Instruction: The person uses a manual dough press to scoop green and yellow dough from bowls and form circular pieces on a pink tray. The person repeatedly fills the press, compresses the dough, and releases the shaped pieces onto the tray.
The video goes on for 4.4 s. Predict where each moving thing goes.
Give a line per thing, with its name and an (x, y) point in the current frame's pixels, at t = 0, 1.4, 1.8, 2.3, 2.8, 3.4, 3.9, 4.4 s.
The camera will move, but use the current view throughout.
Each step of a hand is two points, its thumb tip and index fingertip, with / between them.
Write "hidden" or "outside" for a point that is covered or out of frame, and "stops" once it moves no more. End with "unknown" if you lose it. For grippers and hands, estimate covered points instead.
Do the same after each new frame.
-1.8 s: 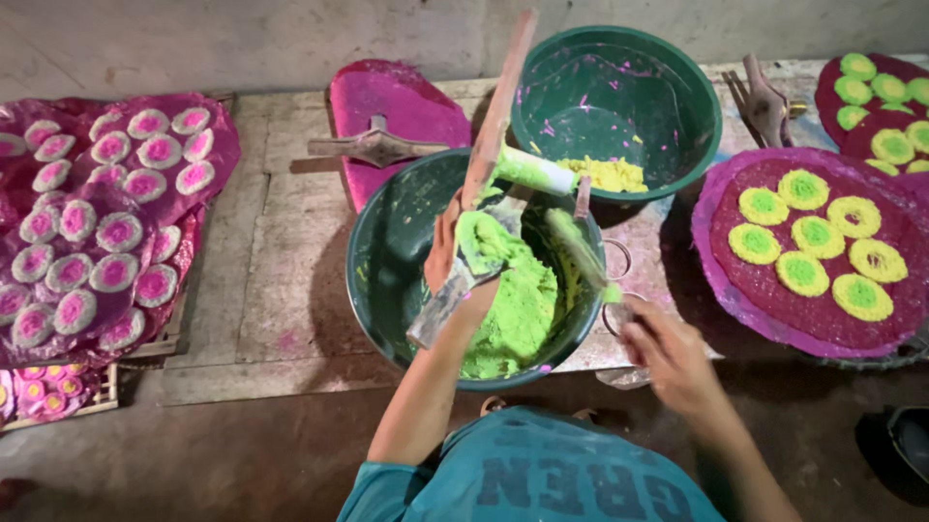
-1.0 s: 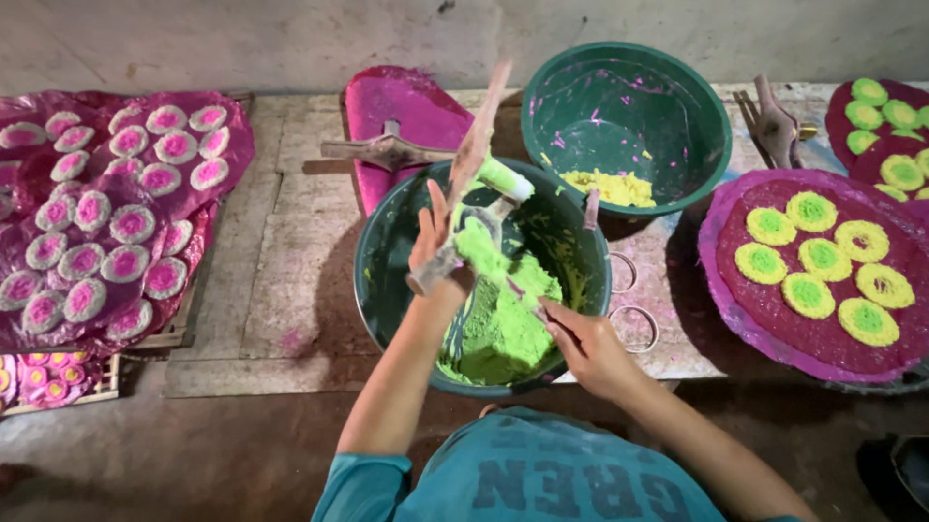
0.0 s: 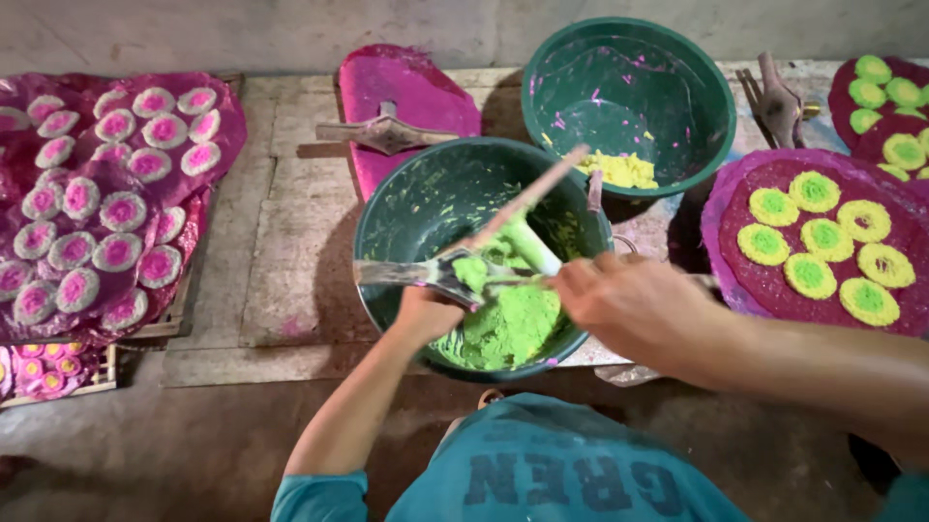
wooden dough press with brass barrel and green dough: (472, 261) (391, 221) (616, 346) outside outside outside outside outside
wooden-handled spatula coated in green dough: (552, 280) (502, 322) (514, 328) (528, 336) stops
dark red sheet with eight yellow-green dough rounds: (823, 249) (823, 249) (823, 249) (823, 249) (823, 249) (839, 304) (809, 300) (871, 278)
round dark woven basket tray lined with pink sheets: (823, 261) (823, 261) (823, 261) (823, 261) (823, 261) (820, 311) (787, 314) (816, 301)
left hand: (485, 301)/(474, 249) (404, 253)/(398, 235) (554, 402)/(580, 368) (805, 443)/(819, 403) outside (759, 349)/(724, 323) (699, 264)/(700, 235) (921, 216)/outside
right hand: (595, 303)/(577, 283) (538, 352)/(518, 320) (792, 331)/(736, 227) outside outside outside outside outside

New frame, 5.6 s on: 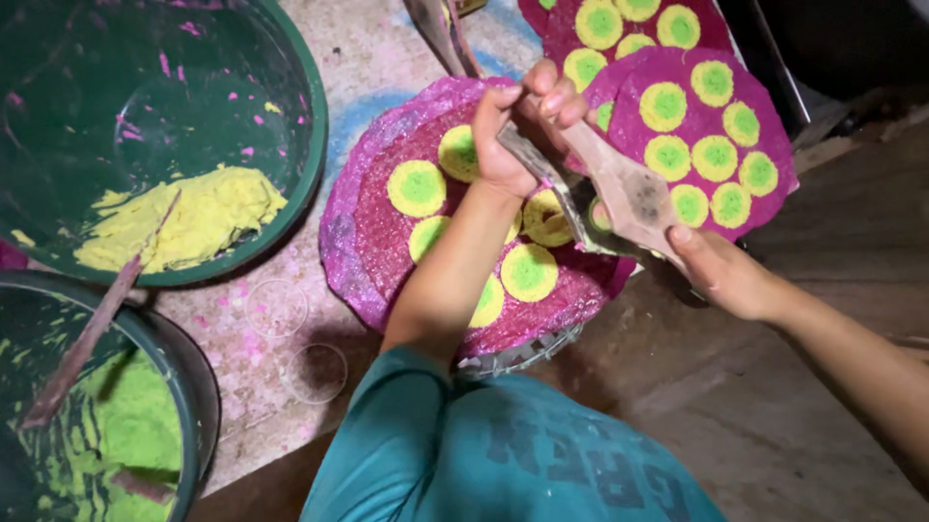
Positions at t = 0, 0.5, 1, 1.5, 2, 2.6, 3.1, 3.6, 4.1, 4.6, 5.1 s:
wooden dough press with brass barrel and green dough: (617, 203) (590, 185) outside (344, 10) (381, 28) stops
dark red sheet with eight yellow-green dough rounds: (482, 225) (482, 225) (482, 225) (482, 225) (482, 225) (528, 229) (554, 220) (588, 218) (736, 59) (737, 57) (711, 57)
left hand: (514, 88)/(536, 96) (496, 81)/(513, 98) (285, 290)/(307, 267) (307, 368)/(313, 352) (386, 295)/(386, 273) (419, 256)/(411, 245) (437, 242)/(434, 219) (507, 209)/(500, 173) (671, 50)/outside (608, 111)/(601, 73) (366, 338)/(338, 329)
right hand: (678, 225)/(642, 240) (639, 213)/(631, 232) (471, 48)/(479, 98) (359, 73)/(384, 34) (616, 147)/(621, 135) (621, 184)/(629, 179) (637, 185)/(653, 149) (669, 136)/(661, 137) (866, 13)/(864, 15) (825, 49)/(832, 36) (467, 64)/outside

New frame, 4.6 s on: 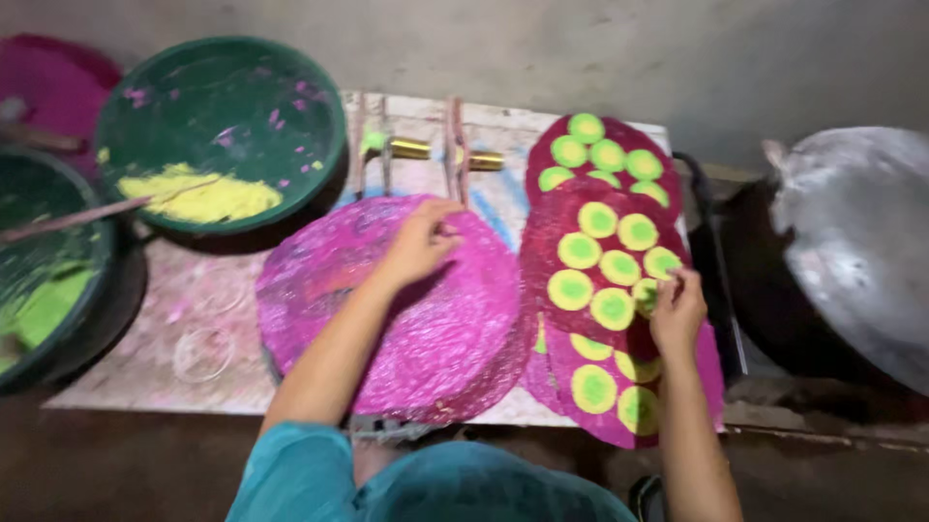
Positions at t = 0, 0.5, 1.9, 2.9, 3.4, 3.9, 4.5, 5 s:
wooden dough press with brass barrel and green dough: (374, 144) (374, 144) (552, 329) (714, 517) (652, 438) (435, 289) (306, 293) (314, 291)
round glossy pink plastic sheet: (389, 304) (389, 304) (354, 280) (366, 289) (366, 307) (317, 262) stops
thin white ring mold: (202, 354) (202, 354) (308, 351) (207, 194) (279, 233) (307, 327) (264, 315) (264, 315)
left hand: (458, 241)/(460, 210) (173, 336)/(157, 315) (333, 393)/(352, 345) (274, 198)/(273, 191) (324, 249)/(312, 253) (302, 358)/(301, 340) (178, 224)/(207, 236) (216, 233)/(233, 245)
right hand: (663, 280)/(671, 273) (386, 175)/(421, 131) (464, 436)/(517, 377) outside/(670, 514) (571, 501)/(614, 452) (416, 383)/(426, 329) (341, 297)/(370, 352) (330, 294)/(370, 326)

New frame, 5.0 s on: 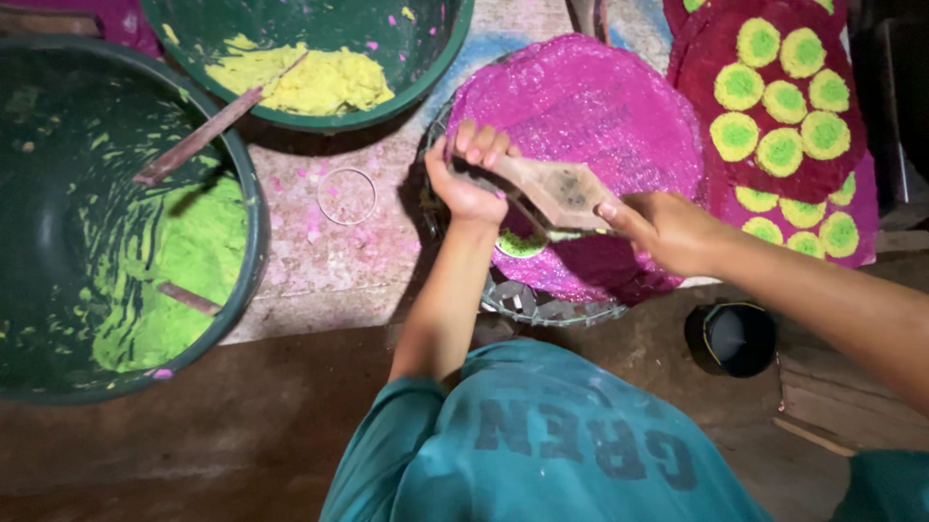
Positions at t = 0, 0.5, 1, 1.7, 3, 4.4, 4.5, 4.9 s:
wooden dough press with brass barrel and green dough: (552, 197) (537, 201) (751, 185) (648, 459) outside outside outside outside
wooden-handled spatula coated in green dough: (177, 293) (177, 293) (177, 293) (177, 293) (217, 264) (215, 301) (218, 274) (190, 267)
thin white ring mold: (520, 233) (520, 233) (519, 232) (501, 173) stops
left hand: (438, 137)/(461, 151) (418, 130)/(449, 148) (523, 274)/(507, 185) outside/(721, 478) outside outside outside (50, 377)/(31, 300)
right hand: (602, 205)/(621, 233) (585, 210)/(601, 245) (812, 241)/(731, 242) outside/(782, 443) (160, 306)/(144, 284) (71, 376)/(62, 352) (70, 359)/(75, 327) (19, 368)/(19, 353)

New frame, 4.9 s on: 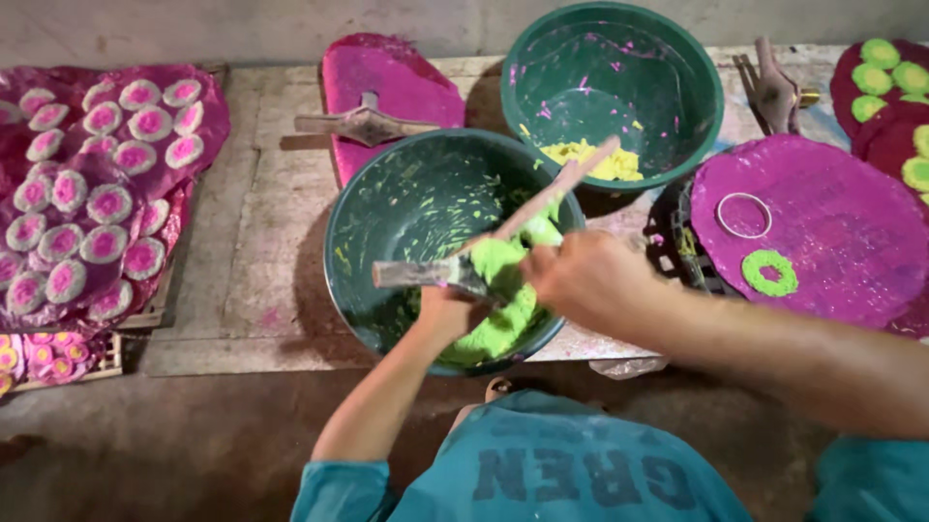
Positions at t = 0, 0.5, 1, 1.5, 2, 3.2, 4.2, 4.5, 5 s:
wooden dough press with brass barrel and green dough: (486, 254) (513, 257) (505, 257) (492, 249) (435, 221) (442, 221) (638, 283) (840, 338) (914, 348)
wooden-handled spatula coated in green dough: (525, 268) (527, 282) (525, 279) (556, 265) (526, 230) (574, 157) (474, 313) stops
left hand: (506, 310)/(501, 259) (520, 290)/(524, 239) (512, 289)/(514, 233) (506, 280)/(479, 208) (449, 231)/(428, 192) (438, 276)/(444, 246) (605, 356)/(621, 309) (783, 372)/(772, 333) (869, 376)/(869, 333)
right hand: (561, 279)/(559, 271) (574, 295)/(576, 287) (567, 302)/(572, 293) (621, 287)/(598, 264) (585, 266)/(556, 221) (621, 176)/(601, 144) (784, 216)/(669, 167) outside outside

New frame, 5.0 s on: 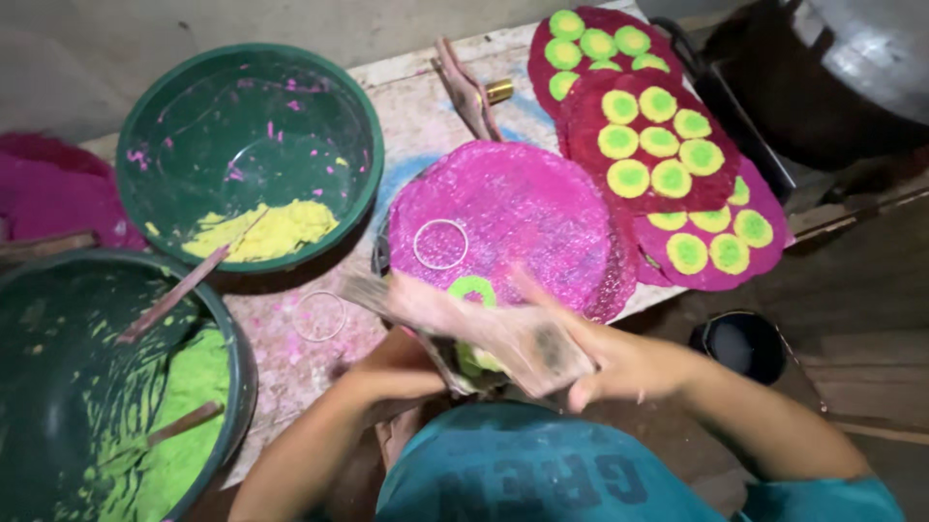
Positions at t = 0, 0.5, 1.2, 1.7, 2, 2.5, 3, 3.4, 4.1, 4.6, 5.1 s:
wooden dough press with brass barrel and green dough: (486, 341) (620, 268) (602, 265) (492, 292) (508, 259) (470, 261) (457, 236) (500, 261) (631, 276) (637, 275) (625, 266)
round glossy pink plastic sheet: (501, 232) (512, 227) (498, 222) (492, 209) (492, 209) (492, 209) (492, 209) (492, 209) (492, 209) (492, 209) (503, 218)
thin white ring mold: (440, 244) (440, 244) (461, 271) (456, 276) (456, 276) (456, 276) (456, 276) (456, 276) (463, 275) (453, 238) (445, 235)
left hand: (480, 373)/(485, 322) (405, 230)/(388, 208) (462, 304)/(466, 297) (375, 199)/(407, 162) (408, 194)/(423, 178) (370, 198)/(389, 196) (373, 168)/(384, 172) (414, 197)/(441, 188) (463, 309)/(457, 240) (458, 276)/(439, 207) (437, 280)/(436, 253)
right hand: (571, 409)/(528, 302) (610, 365)/(607, 303) (585, 352)/(572, 302) (563, 312)/(522, 340) (580, 275)/(562, 318) (519, 273)/(529, 325) (501, 251)/(507, 277) (555, 277)/(555, 318) (678, 322)/(622, 314) (685, 323)/(623, 311) (668, 315)/(616, 296)

